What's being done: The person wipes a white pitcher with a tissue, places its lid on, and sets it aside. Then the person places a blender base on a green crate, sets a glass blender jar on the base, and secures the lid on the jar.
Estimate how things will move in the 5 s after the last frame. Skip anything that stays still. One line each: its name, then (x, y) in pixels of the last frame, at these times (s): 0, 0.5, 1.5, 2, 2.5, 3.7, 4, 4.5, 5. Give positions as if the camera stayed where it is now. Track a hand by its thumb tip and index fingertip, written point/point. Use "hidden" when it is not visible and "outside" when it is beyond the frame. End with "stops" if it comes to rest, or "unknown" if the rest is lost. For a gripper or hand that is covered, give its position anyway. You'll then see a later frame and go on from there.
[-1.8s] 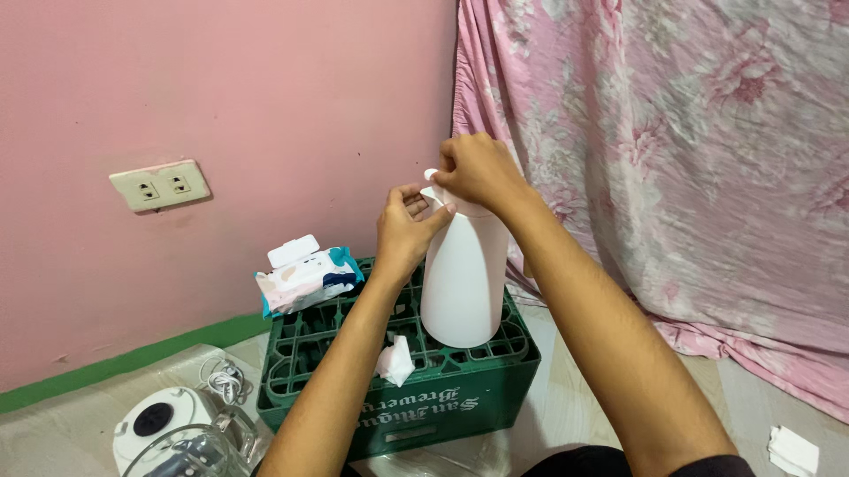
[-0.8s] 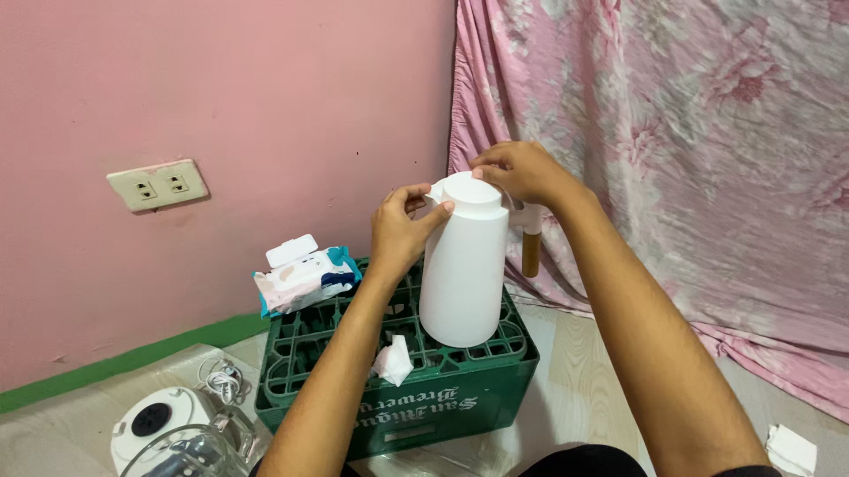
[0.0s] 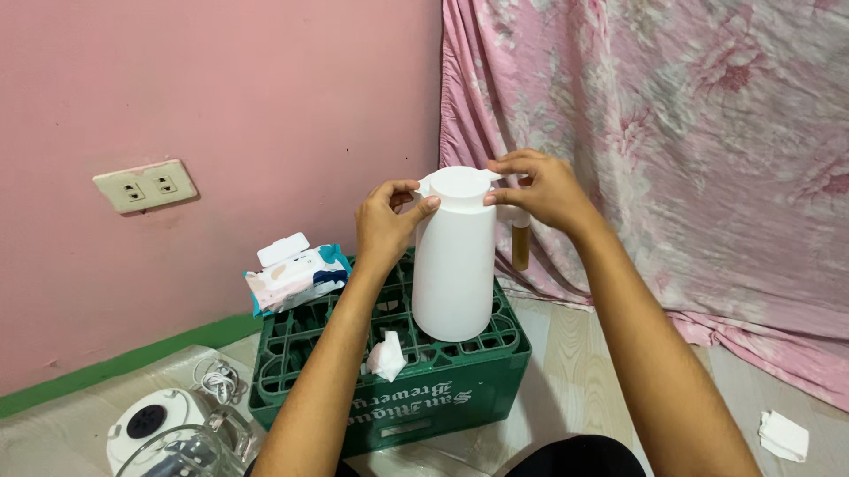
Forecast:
white pitcher with wooden handle: (454, 265) (452, 264) (454, 263) (489, 248) (588, 269) (605, 346) stops
white pitcher lid: (460, 182) (458, 181) (455, 180) (495, 164) (592, 190) (617, 301) (620, 301) (627, 303) (633, 307)
left hand: (439, 202)/(413, 188) (438, 200)/(414, 188) (439, 207)/(408, 187) (476, 192)/(443, 167) (570, 218)/(539, 194) (604, 319)/(575, 294) (606, 319)/(579, 294) (610, 314)/(582, 290) (582, 277)/(566, 257)
right hand: (486, 200)/(489, 165) (476, 204)/(500, 176) (511, 219)/(512, 205) (552, 202)/(554, 185) (654, 232)/(660, 210) (657, 336)/(661, 322) (657, 336)/(660, 323) (662, 338)/(671, 317) (644, 282)/(652, 264)

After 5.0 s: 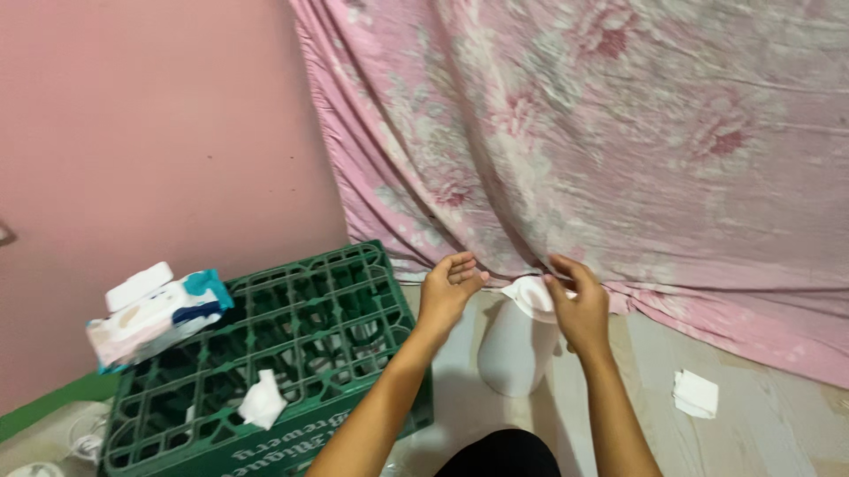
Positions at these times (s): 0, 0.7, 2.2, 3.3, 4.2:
crumpled white wipe: (261, 401) (261, 401) (285, 395) (197, 376) (180, 375)
left hand: (485, 278)/(471, 256) (338, 302)/(332, 287) (261, 351)/(260, 344) (150, 389)/(153, 383) (133, 396)/(126, 389)
right hand: (546, 277)/(554, 256) (356, 315)/(356, 293) (266, 395)/(272, 370) (182, 369)/(183, 355) (159, 377)/(169, 358)

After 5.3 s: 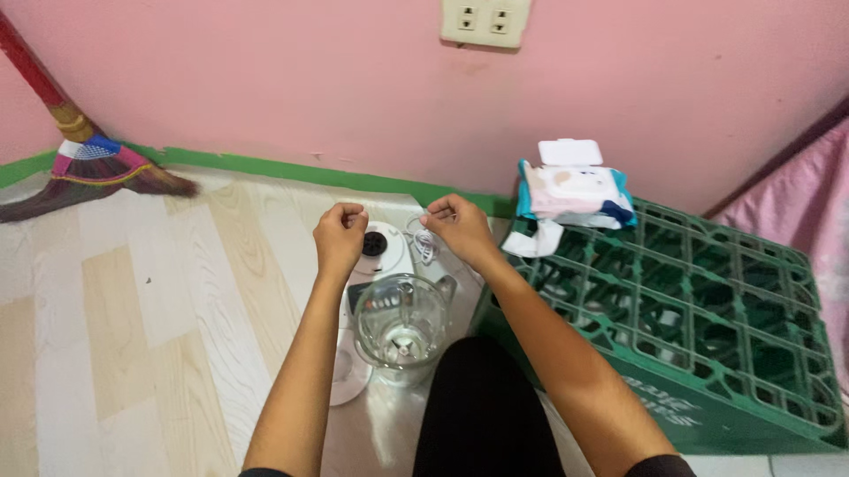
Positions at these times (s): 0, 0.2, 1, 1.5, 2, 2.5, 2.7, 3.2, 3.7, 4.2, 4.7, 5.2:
white blender base: (381, 268) (381, 268) (381, 268) (373, 267) (364, 249) (382, 208) (428, 191) (702, 186) outside outside (805, 304) (784, 299)
left hand: (363, 215)/(358, 211) (351, 224)/(342, 218) (346, 241)/(324, 245) (352, 250)/(344, 271) (340, 230)/(333, 254) (348, 179)/(335, 205) (382, 148)/(362, 178) (575, 79)/(507, 125) (806, 77)/(685, 148) (780, 207)/(695, 235) (741, 231)/(673, 256) (721, 230)/(657, 261)
right hand: (423, 220)/(431, 212) (415, 218)/(425, 213) (401, 227)/(417, 225) (391, 265)/(406, 256) (381, 248)/(390, 232) (406, 203)/(409, 181) (449, 184)/(454, 162) (662, 155)/(665, 115) outside outside (826, 296)/(818, 281) (818, 290)/(811, 275)

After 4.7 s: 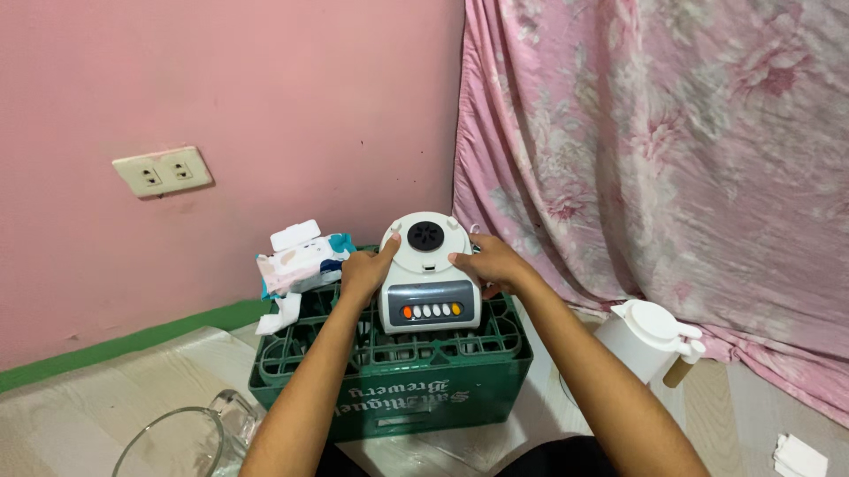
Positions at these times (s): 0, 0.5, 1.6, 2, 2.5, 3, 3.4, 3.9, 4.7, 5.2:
left hand: (398, 238)/(385, 269) (393, 241)/(381, 277) (389, 280)/(369, 264) (390, 282)/(368, 266) (392, 280)/(371, 265) (394, 280)/(372, 264) (394, 277)/(374, 262) (395, 279)/(373, 263) (399, 278)/(373, 262) (367, 290)/(355, 269)
right hand: (449, 258)/(457, 247) (447, 256)/(457, 245) (445, 271)/(461, 244) (445, 271)/(460, 243) (448, 272)/(464, 244) (450, 271)/(465, 242) (449, 268)/(465, 240) (449, 269)/(467, 242) (449, 268)/(470, 242) (423, 280)/(437, 250)

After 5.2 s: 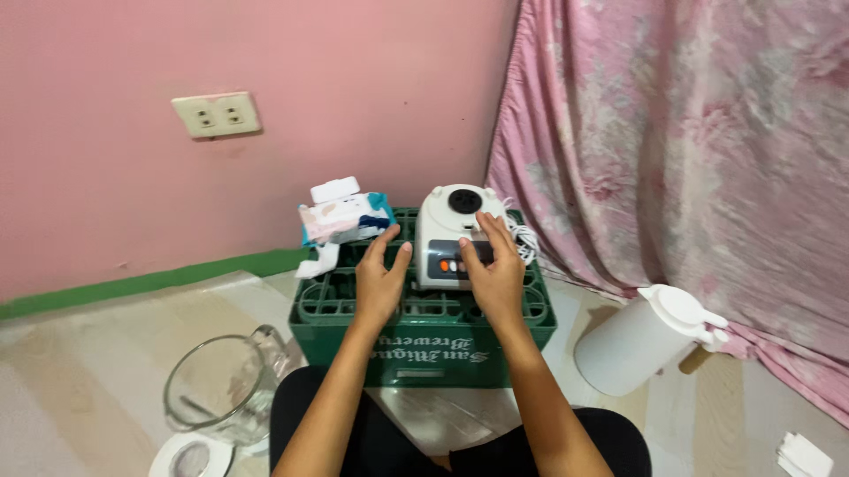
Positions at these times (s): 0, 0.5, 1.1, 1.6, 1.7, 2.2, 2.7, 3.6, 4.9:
glass blender jar: (225, 390) (225, 390) (225, 390) (208, 387) (209, 386) (210, 386) (201, 386) (193, 287) (341, 235)
left hand: (408, 246)/(396, 226) (266, 264)/(259, 250) (161, 370)/(150, 359) (177, 398)/(135, 399) (183, 398)/(137, 403) (188, 404)/(145, 402) (202, 390)/(131, 393) (250, 303)/(82, 266) (372, 246)/(270, 182)
right hand: (464, 241)/(480, 214) (336, 269)/(338, 240) (237, 339)/(234, 317) (235, 343)/(241, 318) (237, 340)/(244, 316) (240, 339)/(247, 315) (238, 336)/(250, 314) (257, 225)/(273, 203) (397, 176)/(414, 169)

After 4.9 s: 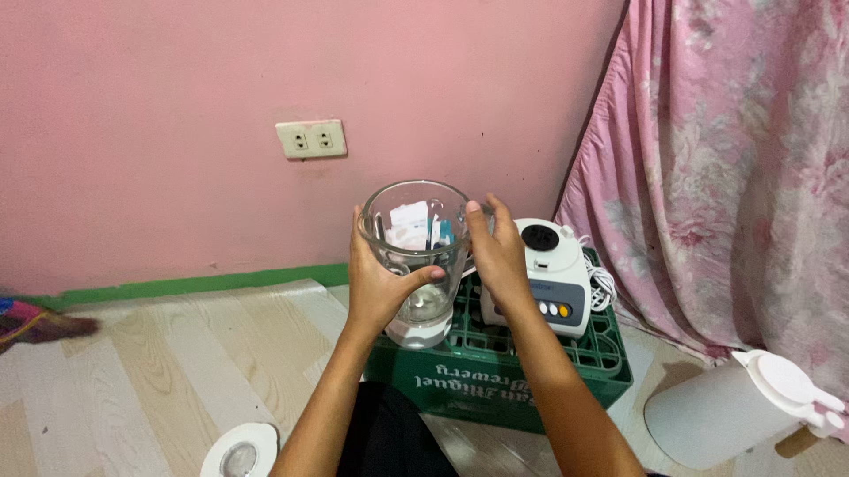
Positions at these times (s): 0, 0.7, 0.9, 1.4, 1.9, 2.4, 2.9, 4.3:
glass blender jar: (418, 258) (425, 254) (427, 256) (433, 221) (535, 158) (564, 157) (559, 165) (551, 163)
left hand: (446, 273)/(360, 205) (443, 287)/(366, 239) (441, 287)/(370, 242) (446, 252)/(369, 199) (542, 175)/(468, 114) (570, 162)/(511, 107) (559, 165)/(505, 117) (539, 210)/(499, 175)
right hand: (474, 208)/(489, 201) (492, 240)/(471, 218) (494, 249)/(470, 218) (505, 218)/(489, 183) (598, 150)/(604, 103) (628, 141)/(628, 107) (614, 145)/(629, 115) (561, 200)/(610, 134)

